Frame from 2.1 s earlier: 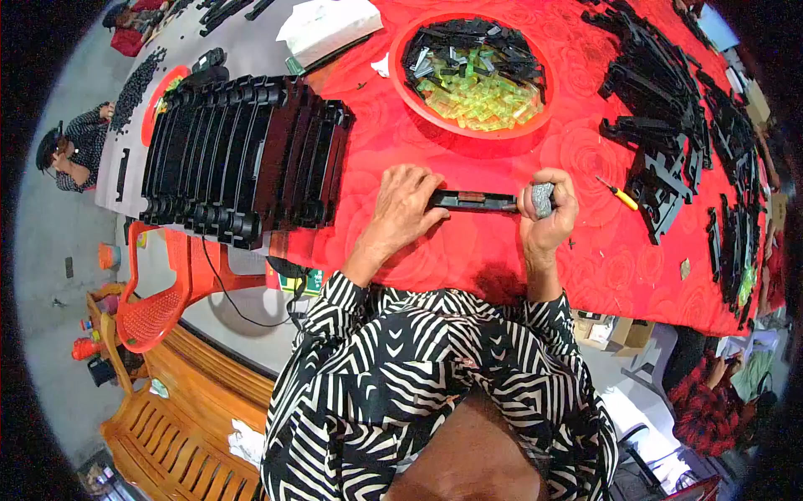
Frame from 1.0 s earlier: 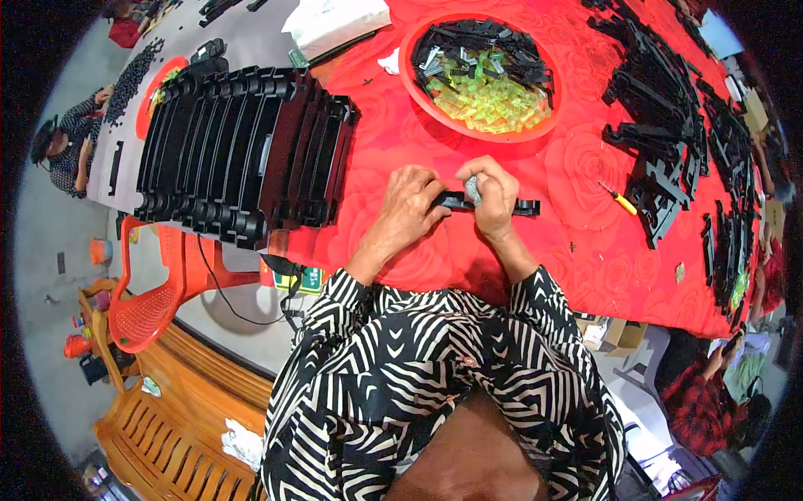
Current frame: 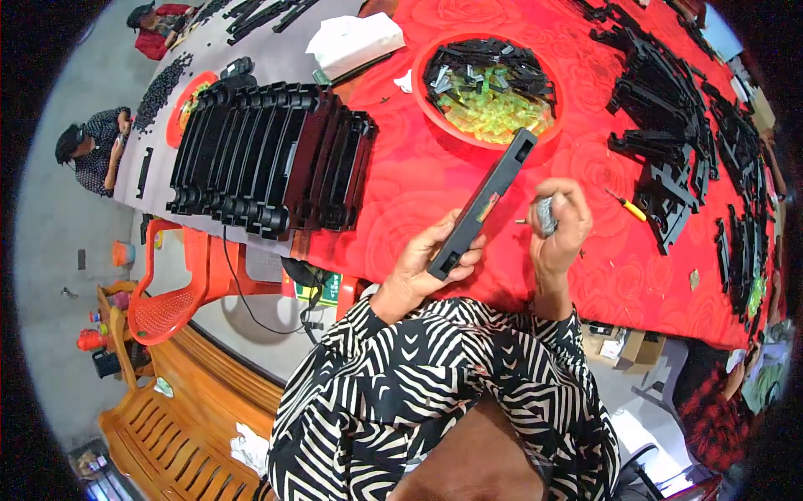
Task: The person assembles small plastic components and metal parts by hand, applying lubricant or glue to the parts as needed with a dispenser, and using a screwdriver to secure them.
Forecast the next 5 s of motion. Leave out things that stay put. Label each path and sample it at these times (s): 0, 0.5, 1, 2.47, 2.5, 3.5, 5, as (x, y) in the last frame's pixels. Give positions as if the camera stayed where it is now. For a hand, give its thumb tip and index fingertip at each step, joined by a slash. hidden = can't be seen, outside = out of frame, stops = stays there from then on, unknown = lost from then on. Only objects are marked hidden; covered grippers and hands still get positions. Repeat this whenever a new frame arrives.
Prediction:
long black plastic housing: (484, 204) (467, 184) (463, 186) (479, 194) stops
screwdriver with gray wrapped handle: (543, 217) (512, 238) (486, 250) (573, 201) (577, 200) (557, 96) (518, 235)
left hand: (444, 220)/(475, 207) (414, 221)/(460, 208) (409, 224)/(442, 210) (452, 211)/(463, 196) (452, 209)/(463, 195) (460, 213)/(469, 190) (468, 230)/(465, 225)
right hand: (562, 194)/(545, 190) (508, 230)/(499, 223) (448, 252)/(448, 234) (574, 202)/(575, 176) (579, 203)/(579, 177) (538, 88)/(539, 76) (494, 228)/(498, 233)

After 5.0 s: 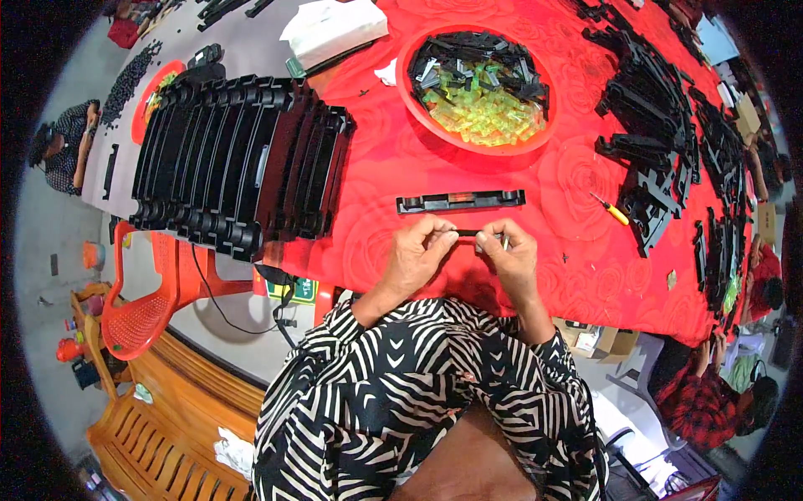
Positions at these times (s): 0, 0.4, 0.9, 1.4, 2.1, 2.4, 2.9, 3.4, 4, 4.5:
screwdriver with gray wrapped handle: (503, 242) (504, 199) (496, 201) (493, 204) (513, 213) (490, 223) (480, 219) (523, 191) (492, 189) (486, 184)
small black plastic insert strip: (467, 233) (457, 199) (458, 200) (461, 200) (473, 198) (469, 197) hidden hidden hidden hidden
left hand: (452, 236)/(448, 231) (439, 216)/(436, 203) (442, 217)/(443, 204) (446, 204)/(436, 199) (461, 200)/(449, 193) (458, 200)/(449, 192) (455, 196)/(451, 192) (453, 197)/(449, 194) (454, 200)/(453, 193) (463, 198)/(457, 190)
right hand: (479, 234)/(483, 239) (483, 196)/(488, 202) (479, 195)/(488, 200) (480, 196)/(490, 203) (498, 199)/(496, 200) (481, 216)/(478, 200) (473, 218)/(473, 202) (539, 180)/(523, 162) (508, 174)/(486, 169) (500, 169)/(482, 167)

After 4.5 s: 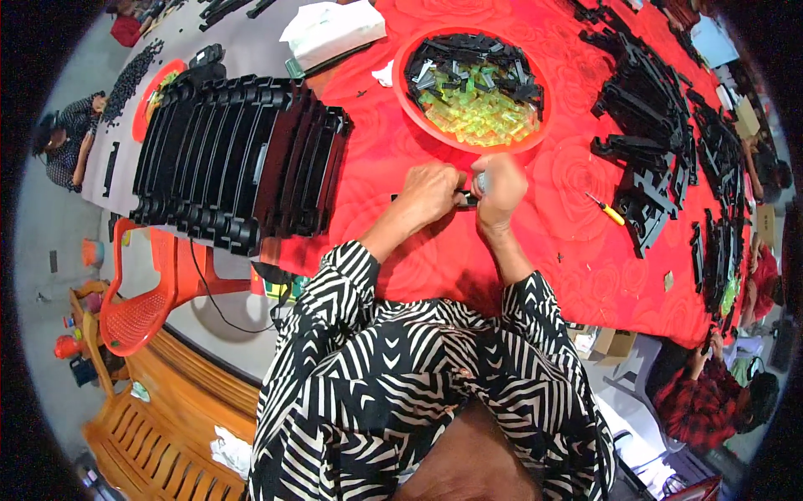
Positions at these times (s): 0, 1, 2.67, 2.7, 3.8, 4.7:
long black plastic housing: (460, 199) (464, 198) (423, 198) (436, 193) (435, 189) (457, 202)
screwdriver with gray wrapped handle: (481, 184) (490, 186) hidden hidden (479, 193) (478, 206)
left hand: (457, 198)/(452, 190) (457, 198)/(452, 189) (436, 190)/(439, 188) (437, 190)/(439, 190) (418, 208)/(412, 204) (448, 212)/(452, 199)
right hand: (494, 170)/(476, 168) (503, 172)/(487, 169) (481, 227)/(481, 202) (485, 224)/(483, 201) (473, 214)/(466, 201) (466, 219)/(468, 212)

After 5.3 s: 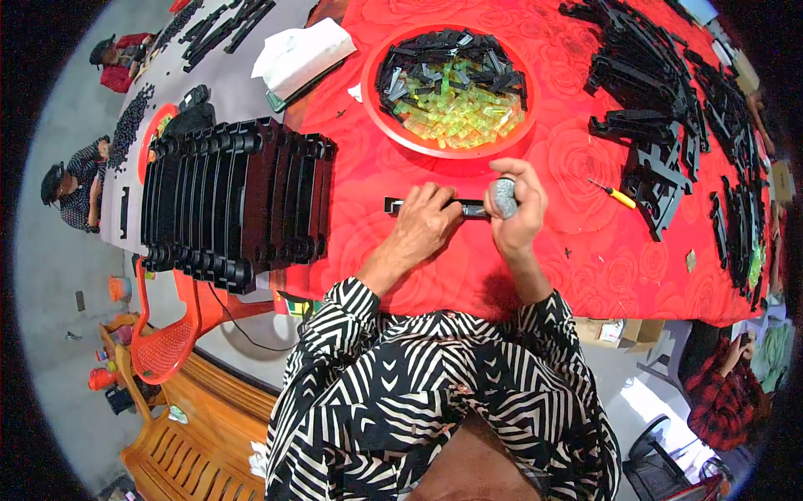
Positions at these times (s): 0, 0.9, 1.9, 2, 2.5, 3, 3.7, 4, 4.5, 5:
screwdriver with gray wrapped handle: (503, 198) (481, 208) (492, 200) (489, 200) (482, 202) (487, 198) (484, 194) (483, 197) (474, 201) (562, 212)
right hand: (523, 180)/(495, 168) (498, 193)/(474, 184) (507, 187)/(484, 182) (506, 186)/(481, 183) (496, 186)/(473, 186) (503, 179)/(479, 179) (499, 177)/(476, 179) (500, 181)/(478, 179) (486, 186)/(466, 186) (589, 196)/(567, 188)

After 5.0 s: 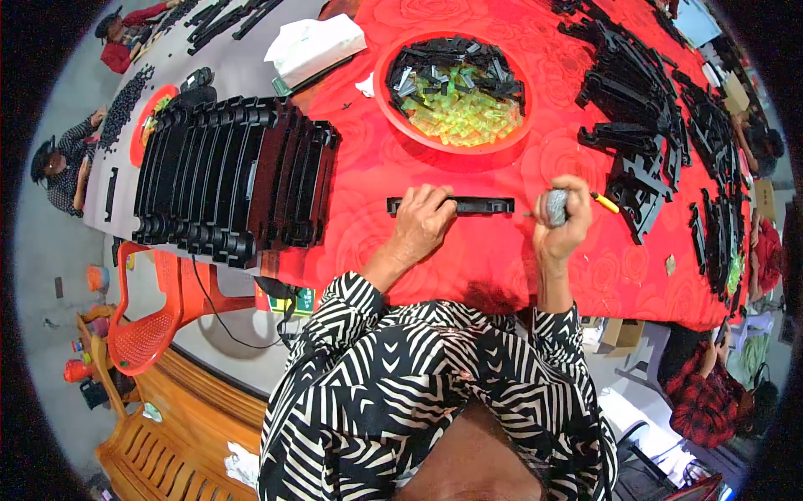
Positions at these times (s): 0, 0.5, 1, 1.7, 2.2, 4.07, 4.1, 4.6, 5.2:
long black plastic housing: (454, 205) (452, 204) (454, 204) (449, 205) (450, 206) (458, 203) (456, 202) (346, 203) (164, 175)
screwdriver with gray wrapped handle: (555, 208) (490, 222) (512, 198) (491, 196) (480, 205) (504, 201) (504, 203) (536, 208) (509, 207)
left hand: (451, 215)/(450, 206) (447, 217)/(455, 204) (443, 218)/(458, 205) (446, 220)/(445, 206) (450, 215)/(445, 203) (447, 215)/(445, 208) (447, 214)/(444, 208) (332, 254)/(324, 250) (184, 176)/(174, 175)
right hand: (580, 195)/(560, 186) (481, 218)/(473, 209) (530, 194)/(515, 176) (512, 174)/(485, 165) (497, 183)/(471, 180) (522, 178)/(508, 178) (521, 179)/(507, 179) (560, 187)/(543, 179) (523, 179)/(511, 182)

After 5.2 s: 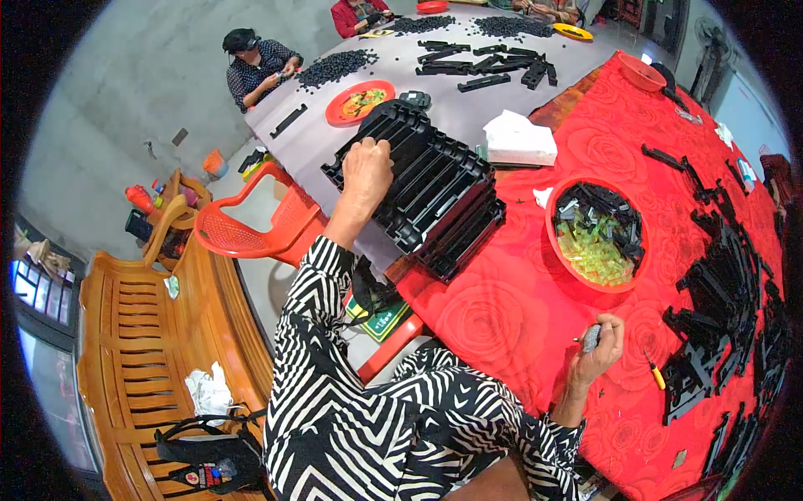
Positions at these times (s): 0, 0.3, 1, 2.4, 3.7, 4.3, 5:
screwdriver with gray wrapped handle: (590, 338) (585, 337) (602, 328) hidden (627, 305) (637, 268) (621, 267)
long black plastic housing: hidden hidden hidden (681, 332) (557, 320) (554, 315) (551, 310)
left hand: (387, 163)/(381, 157) (387, 162)/(381, 154) (505, 289)/(505, 285) (504, 346)/(522, 314) (528, 320)/(544, 299) (534, 314)/(548, 298) (529, 306)/(538, 289)
right hand: (610, 321)/(601, 320) (602, 320)/(596, 318) (602, 315)/(600, 314) (673, 322)/(676, 317) (606, 308)/(612, 298) (619, 245)/(624, 239) (587, 242)/(595, 234)

